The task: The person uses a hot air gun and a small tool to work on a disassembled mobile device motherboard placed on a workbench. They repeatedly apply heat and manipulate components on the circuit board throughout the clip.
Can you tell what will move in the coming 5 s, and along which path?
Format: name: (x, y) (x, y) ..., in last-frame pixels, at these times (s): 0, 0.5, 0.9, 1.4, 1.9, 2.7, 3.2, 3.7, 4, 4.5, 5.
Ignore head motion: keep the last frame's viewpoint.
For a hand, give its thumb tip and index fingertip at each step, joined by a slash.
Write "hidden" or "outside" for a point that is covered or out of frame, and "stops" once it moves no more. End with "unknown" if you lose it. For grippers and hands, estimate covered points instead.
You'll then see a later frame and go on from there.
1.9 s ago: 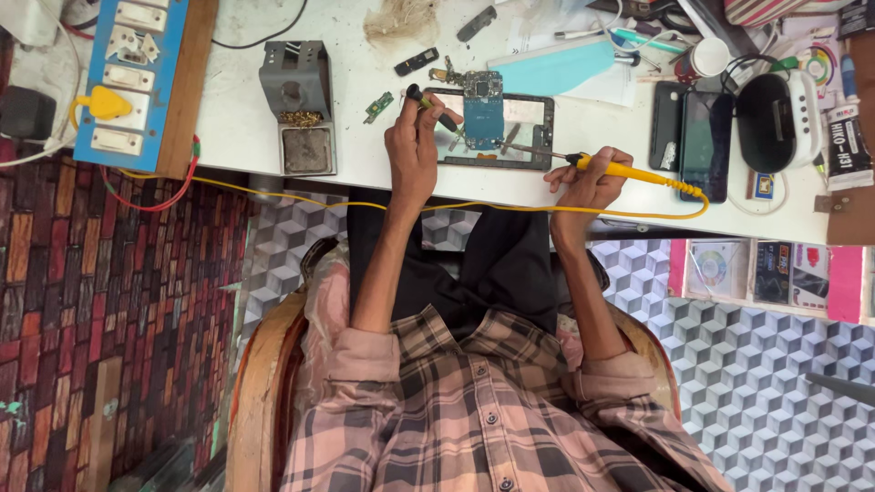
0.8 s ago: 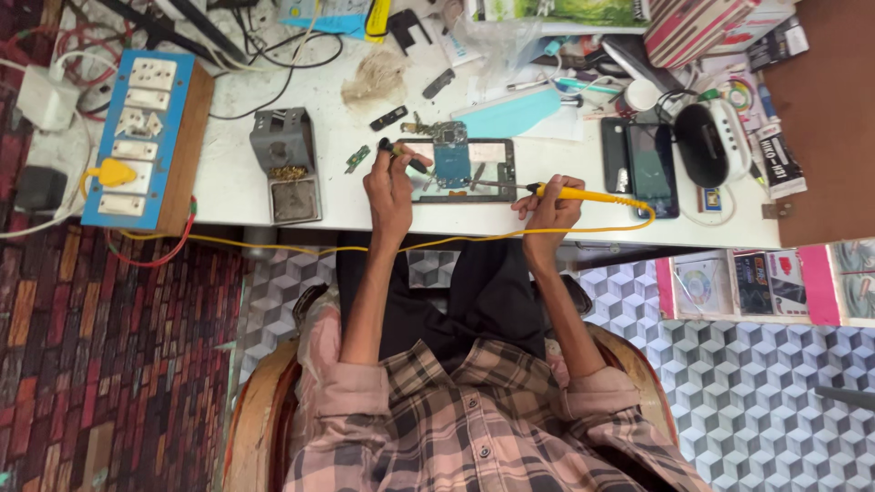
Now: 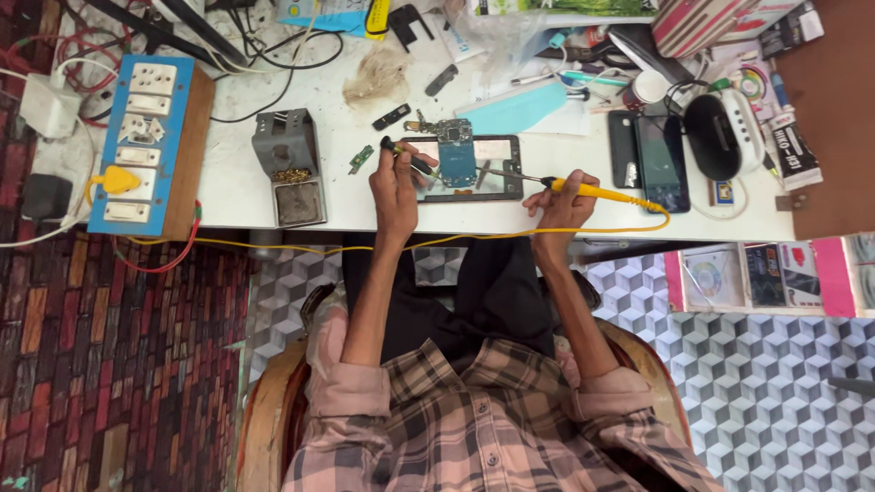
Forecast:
yellow soldering iron: (580, 189) (583, 188) (579, 183) (575, 186) (578, 187) (571, 185) (573, 189) (576, 189) (580, 189) (583, 170) (578, 171)
right hand: (580, 172)/(566, 179) (581, 173)/(569, 179) (579, 166)/(565, 179) (575, 168)/(563, 179) (580, 168)/(565, 183) (571, 168)/(559, 178) (571, 173)/(557, 179) (575, 176)/(560, 183) (580, 172)/(563, 181) (582, 150)/(572, 167) (576, 154)/(566, 167)

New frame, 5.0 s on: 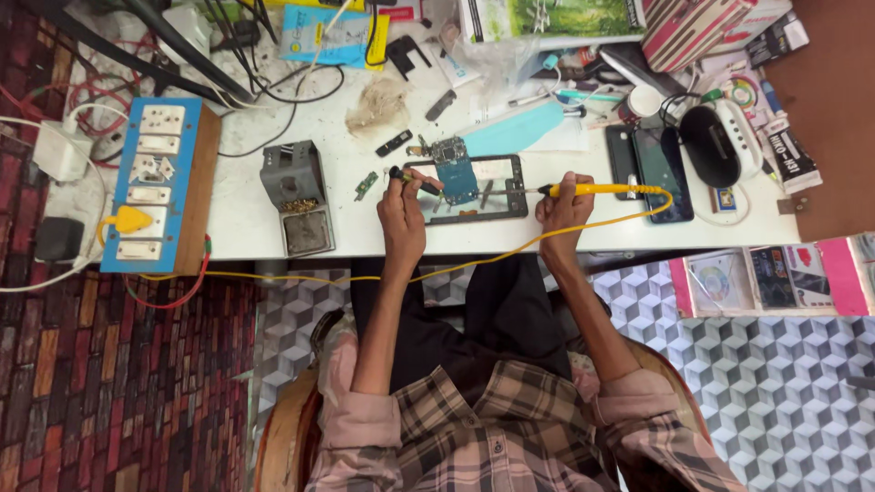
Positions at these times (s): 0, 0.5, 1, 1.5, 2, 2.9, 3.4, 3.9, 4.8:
yellow soldering iron: (577, 189) (573, 191) (579, 192) (573, 190) (575, 190) (576, 192) (574, 193) (568, 195) (548, 171)
right hand: (574, 172)/(565, 185) (567, 175)/(558, 185) (572, 176)/(562, 186) (562, 176)/(558, 186) (569, 174)/(558, 184) (564, 178)/(559, 188) (563, 179)/(557, 190) (548, 181)/(549, 190) (514, 167)/(526, 173)

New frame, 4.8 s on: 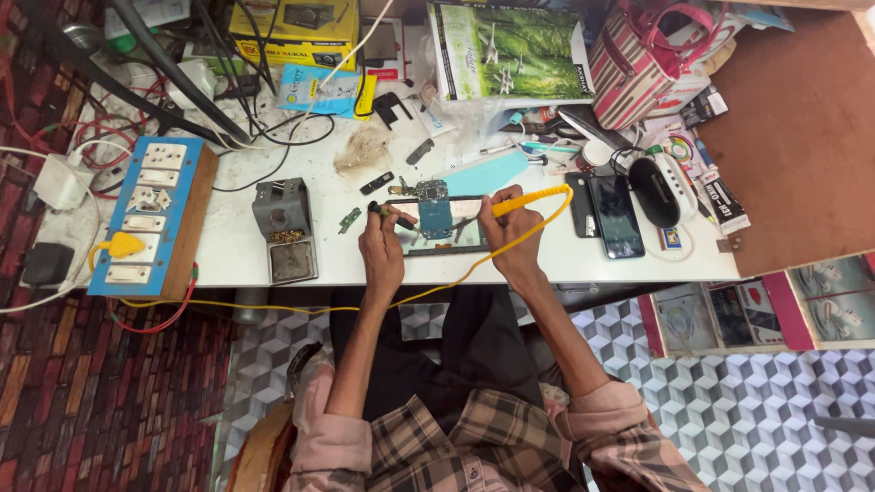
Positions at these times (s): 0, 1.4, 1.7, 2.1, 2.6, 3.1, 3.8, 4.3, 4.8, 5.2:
yellow soldering iron: (514, 204) (511, 214) (504, 220) (506, 224) (508, 229) (511, 233) (514, 236) (506, 237) (507, 239) (524, 240)
black and green screwdriver: (396, 219) (396, 218) (396, 217) (394, 212) (395, 214) (393, 215) (392, 213) (448, 231) (574, 361) (376, 220)
left hand: (389, 212)/(398, 215) (390, 213)/(396, 210) (390, 216)/(395, 209) (388, 207)/(394, 206) (389, 209)/(398, 208) (388, 206)/(395, 208) (385, 206)/(393, 207) (416, 225)/(440, 217) (532, 339)/(559, 336) (366, 213)/(376, 209)
right hand: (484, 200)/(495, 206) (481, 206)/(494, 214) (475, 210)/(488, 218) (479, 209)/(490, 218) (482, 215)/(493, 226) (483, 215)/(494, 225) (488, 221)/(496, 226) (476, 229)/(492, 232) (484, 222)/(491, 229) (497, 224)/(502, 228)

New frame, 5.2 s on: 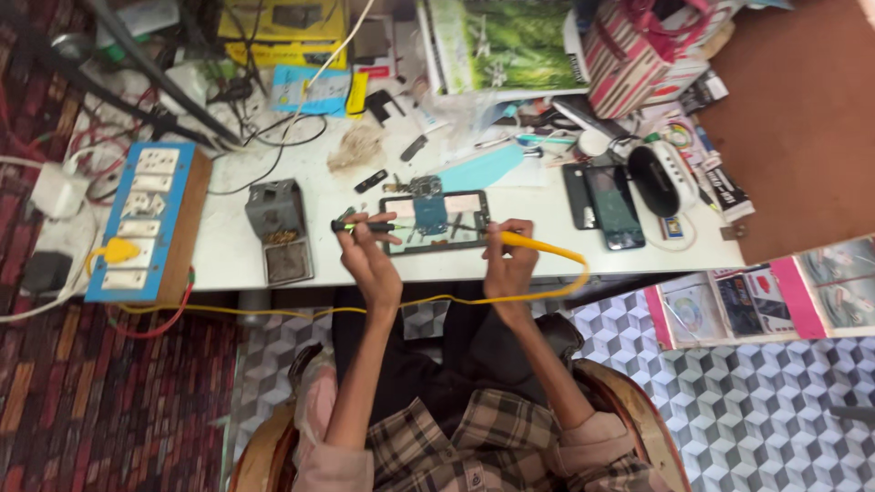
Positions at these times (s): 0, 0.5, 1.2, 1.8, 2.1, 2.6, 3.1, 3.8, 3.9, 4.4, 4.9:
yellow soldering iron: (521, 241) (518, 203) (420, 160) (639, 189) (572, 214) (545, 224) (535, 227) stops
black and green screwdriver: (369, 227) (384, 229) (389, 233) (380, 229) (374, 218) (384, 220) stops
left hand: (358, 221)/(369, 215) (377, 224)/(389, 220) (382, 227)/(389, 224) (370, 221)/(383, 218) (363, 212)/(376, 209) (377, 213)/(388, 212) stops
right hand: (492, 226)/(498, 230) (502, 192)/(499, 194) (402, 157)/(407, 160) (656, 181)/(626, 178) (578, 198)/(559, 207) (542, 209)/(534, 224) (533, 212)/(521, 224) stops

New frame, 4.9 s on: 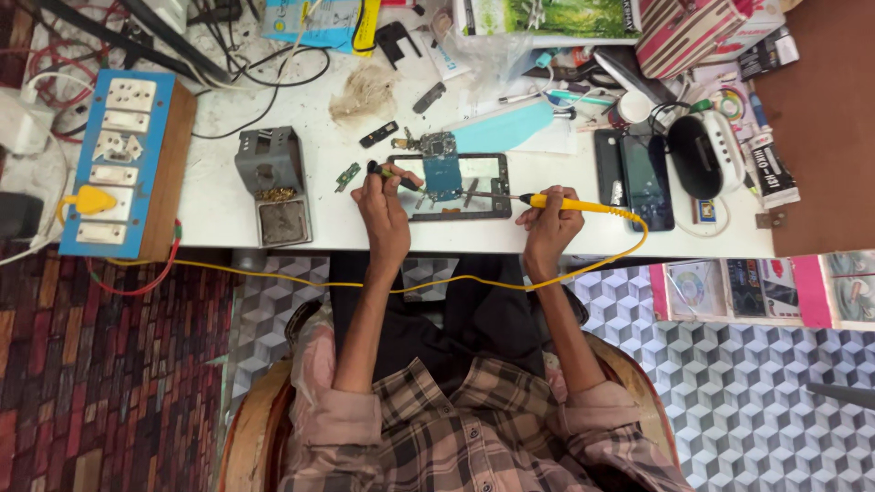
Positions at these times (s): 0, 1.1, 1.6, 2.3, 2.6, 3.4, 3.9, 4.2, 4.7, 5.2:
yellow soldering iron: (558, 204) (542, 176) (518, 174) (530, 175) (537, 177) (530, 182) (531, 185) (530, 181) (533, 184) (525, 181)
black and green screwdriver: (398, 178) (407, 213) (550, 351) (393, 182) (394, 182) (404, 183) (400, 182) (399, 179) (399, 178) (412, 179)
left hand: (392, 172)/(405, 176) (395, 203)/(412, 203) (511, 326)/(548, 325) (385, 175)/(398, 174) (386, 174)/(399, 172) (398, 176)/(406, 174) (395, 176)/(406, 179) (394, 171)/(406, 175) (390, 173)/(402, 170) (404, 172)/(415, 174)
right hand: (559, 186)/(543, 196) (512, 166)/(515, 172) (489, 171)/(496, 176) (501, 166)/(512, 185) (507, 166)/(515, 187) (501, 169)/(512, 187) (501, 173)/(514, 190) (498, 170)/(513, 189) (502, 169)/(514, 189) (493, 171)/(510, 187)

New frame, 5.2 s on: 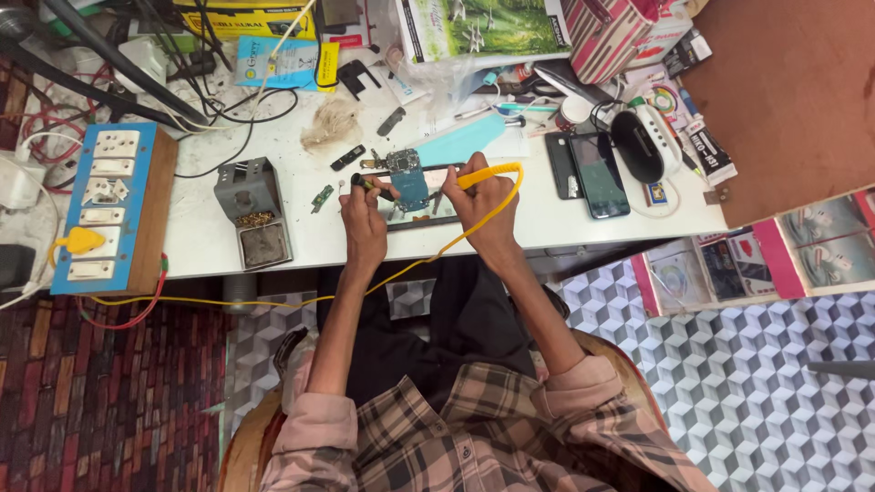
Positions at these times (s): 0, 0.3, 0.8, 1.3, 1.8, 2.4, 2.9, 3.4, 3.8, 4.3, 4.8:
yellow soldering iron: (477, 176) (481, 178) (483, 185) (485, 184) (525, 189) (527, 203) (527, 208) (525, 212) (524, 211) (522, 212) (528, 196)
right hand: (447, 171)/(464, 183) (454, 171)/(468, 185) (456, 170)/(470, 188) (456, 175)/(466, 192) (529, 184)/(513, 180) (526, 186)/(519, 200) (526, 193)/(517, 204) (526, 197)/(516, 208) (526, 193)/(515, 207) (522, 194)/(511, 206) (529, 188)/(514, 187)

